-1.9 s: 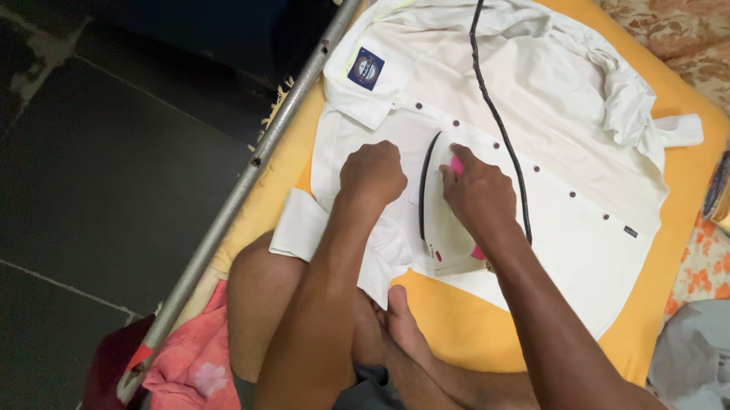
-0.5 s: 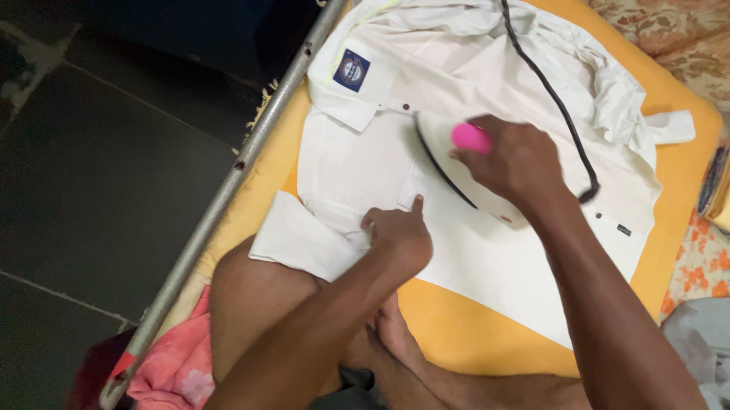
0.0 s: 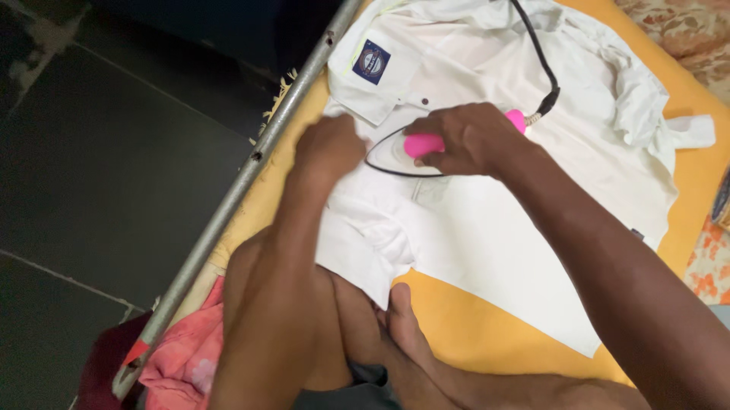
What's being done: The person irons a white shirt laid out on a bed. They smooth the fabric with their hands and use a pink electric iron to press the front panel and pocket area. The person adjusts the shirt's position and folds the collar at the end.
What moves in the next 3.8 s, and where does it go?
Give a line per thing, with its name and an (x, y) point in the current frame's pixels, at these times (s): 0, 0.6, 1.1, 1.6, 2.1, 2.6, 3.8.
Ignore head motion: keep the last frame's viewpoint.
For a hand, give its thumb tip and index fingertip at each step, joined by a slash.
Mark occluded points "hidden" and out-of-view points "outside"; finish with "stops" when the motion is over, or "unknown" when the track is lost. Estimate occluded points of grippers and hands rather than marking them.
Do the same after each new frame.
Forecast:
white iron with pink handle: (439, 148) (464, 205) (455, 174) (454, 169) (448, 152) (429, 140) (434, 157)
white button-up shirt: (502, 159) (502, 159) (515, 155) (510, 151) (511, 150) (506, 148) (505, 145)
left hand: (369, 145)/(351, 138) (341, 137)/(349, 104) (377, 110)/(388, 85) (382, 87)/(380, 80) (381, 86)/(379, 76) (370, 82)/(370, 72) (380, 73)/(373, 73)
right hand: (425, 165)/(414, 136) (440, 206)/(442, 178) (434, 157)/(449, 141) (429, 139)/(452, 132) (425, 128)/(447, 115) (407, 102)/(436, 105) (412, 120)/(438, 112)

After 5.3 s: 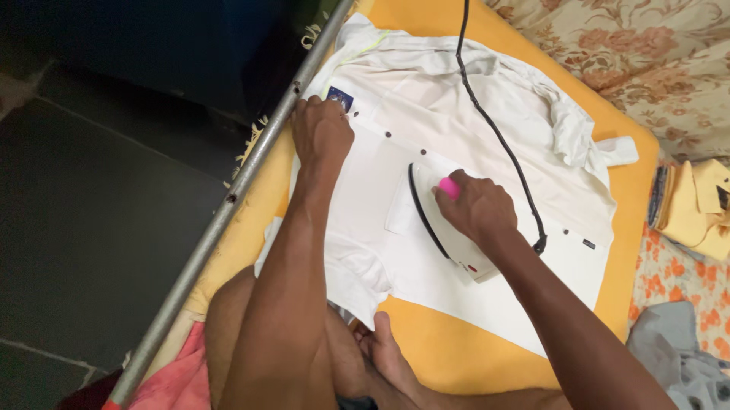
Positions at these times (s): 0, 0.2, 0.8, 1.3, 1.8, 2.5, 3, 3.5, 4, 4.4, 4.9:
white iron with pink handle: (456, 222) (448, 215) (434, 190) (478, 224) (499, 236) (449, 206) (426, 179) (454, 218) (466, 232) (441, 238) (432, 252)
left hand: (339, 113)/(337, 115) (340, 111)/(337, 114) (338, 111)/(335, 111) (326, 143)/(318, 135) (413, 229)/(401, 209) (368, 206)/(343, 198) (367, 210)/(341, 202) (367, 209)/(343, 199) (368, 208)/(341, 195) (364, 211)/(341, 197) (342, 205)/(326, 193)
right hand: (434, 192)/(451, 188) (429, 183)/(445, 177) (414, 159)/(433, 155) (456, 215)/(458, 194) (480, 205)/(491, 194) (416, 197)/(423, 177) (395, 174)/(404, 156) (430, 199)/(440, 179) (444, 214)/(454, 195) (411, 230)/(419, 206) (410, 261)/(407, 229)

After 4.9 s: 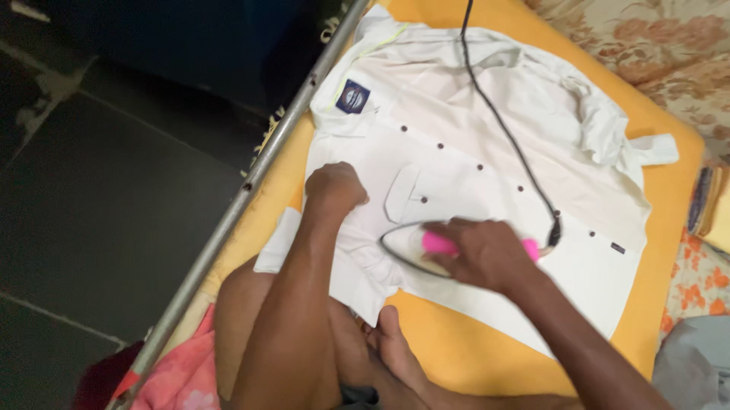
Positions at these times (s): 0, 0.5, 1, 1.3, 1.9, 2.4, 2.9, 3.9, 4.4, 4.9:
white iron with pink handle: (454, 247) (492, 216) (488, 220) (480, 189) (406, 169) (398, 179) (404, 156) (519, 248) (511, 223) (460, 231)
left hand: (363, 198)/(347, 185) (374, 188)/(359, 178) (375, 184)/(362, 177) (381, 181)/(362, 182) (336, 121)/(328, 130) (341, 126)/(332, 133) (334, 124)/(325, 130) (407, 200)/(392, 180) (431, 278)/(411, 217) (369, 198)/(363, 195)
right hand: (431, 255)/(428, 223) (469, 206)/(475, 182) (466, 206)/(474, 185) (459, 171)/(469, 148) (406, 208)/(378, 192) (394, 221)/(375, 209) (403, 191)/(377, 180) (500, 223)/(507, 207) (500, 201)/(508, 179) (449, 195)/(459, 178)

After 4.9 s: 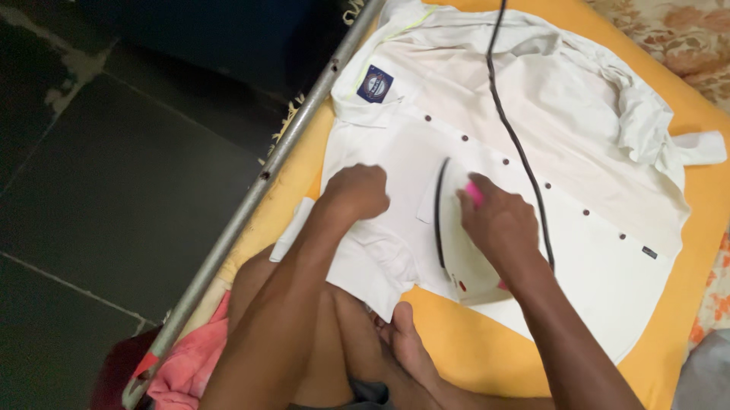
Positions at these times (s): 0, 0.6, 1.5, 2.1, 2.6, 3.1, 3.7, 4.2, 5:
white iron with pink handle: (470, 233) (471, 243) (438, 237) (473, 217) (415, 215) (395, 207) (384, 206) (387, 200) (391, 186)
white button-up shirt: (504, 173) (504, 173) (504, 173) (504, 173) (492, 186) (486, 187) (488, 185) stops
left hand: (378, 197)/(371, 194) (385, 171)/(363, 157) (385, 171)/(364, 157) (348, 173)/(328, 162) (306, 210)/(284, 192) (301, 201)/(293, 192) (293, 202)/(285, 193) (294, 199)/(286, 192) (303, 197)/(287, 187)
right hand: (459, 196)/(470, 178) (448, 240)/(438, 213) (420, 202)/(430, 185) (453, 192)/(459, 169) (384, 209)/(395, 184) (358, 208)/(362, 181) (349, 206)/(355, 179) (353, 199)/(359, 175) (363, 156)/(383, 125)

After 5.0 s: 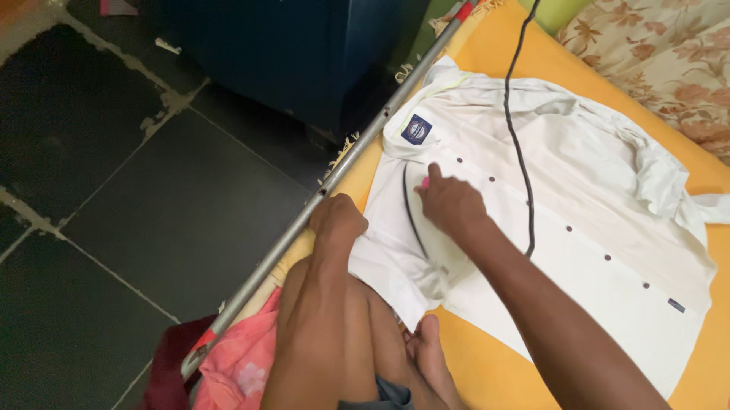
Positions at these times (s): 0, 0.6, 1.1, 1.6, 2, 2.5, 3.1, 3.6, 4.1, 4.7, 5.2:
white iron with pink handle: (439, 219) (444, 207) (442, 213) (430, 204) (412, 214) (402, 215) (413, 193) (435, 208) (436, 204) (428, 209) (470, 254)
white button-up shirt: (534, 222) (535, 216) (535, 218) (530, 216) (526, 217) (525, 216) (524, 206) (529, 204) (540, 204) (543, 207) (556, 217)
left hand: (360, 222)/(346, 213) (386, 162)/(371, 156) (402, 146)/(410, 144) (399, 141)/(404, 138) (396, 141)/(401, 138) (397, 138)/(402, 133) (396, 136)/(401, 134) (394, 130)/(397, 128) (400, 129)/(403, 121) (398, 127)/(402, 119) (377, 175)/(360, 170)
right hand: (417, 190)/(436, 166) (429, 175)/(453, 170) (432, 165)/(456, 172) (449, 147)/(475, 160) (430, 155)/(458, 168) (417, 160)/(436, 175) (447, 143)/(475, 167) (421, 172)/(442, 169) (416, 172)/(434, 169) (403, 185)/(418, 166) (448, 236)/(456, 206)

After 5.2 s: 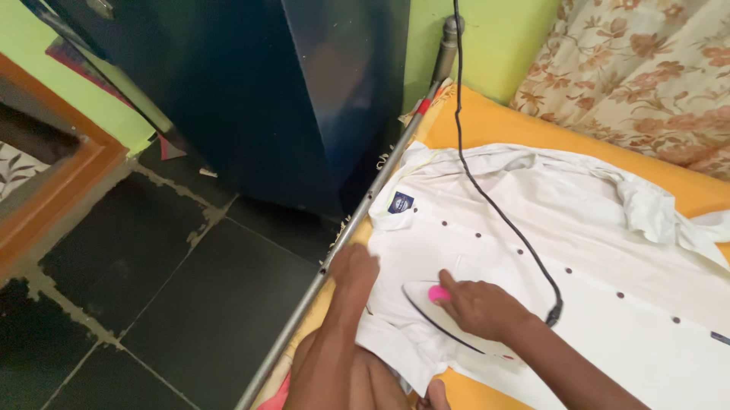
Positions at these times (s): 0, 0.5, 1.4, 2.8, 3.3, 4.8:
white iron with pink handle: (465, 317) (448, 306) (530, 392) (450, 270) (449, 305) (482, 282)
white button-up shirt: (530, 268) (541, 277) (568, 296) (547, 271) stops
left hand: (377, 259)/(363, 258) (369, 295)/(360, 287) (371, 299)/(361, 291) (407, 254)/(398, 236) (411, 262)/(405, 237) (421, 267)/(407, 236)
right hand: (440, 303)/(444, 274) (422, 286)/(434, 270) (502, 369)/(511, 350) (430, 239)/(448, 231) (431, 268)/(447, 258) (465, 245)/(480, 239)

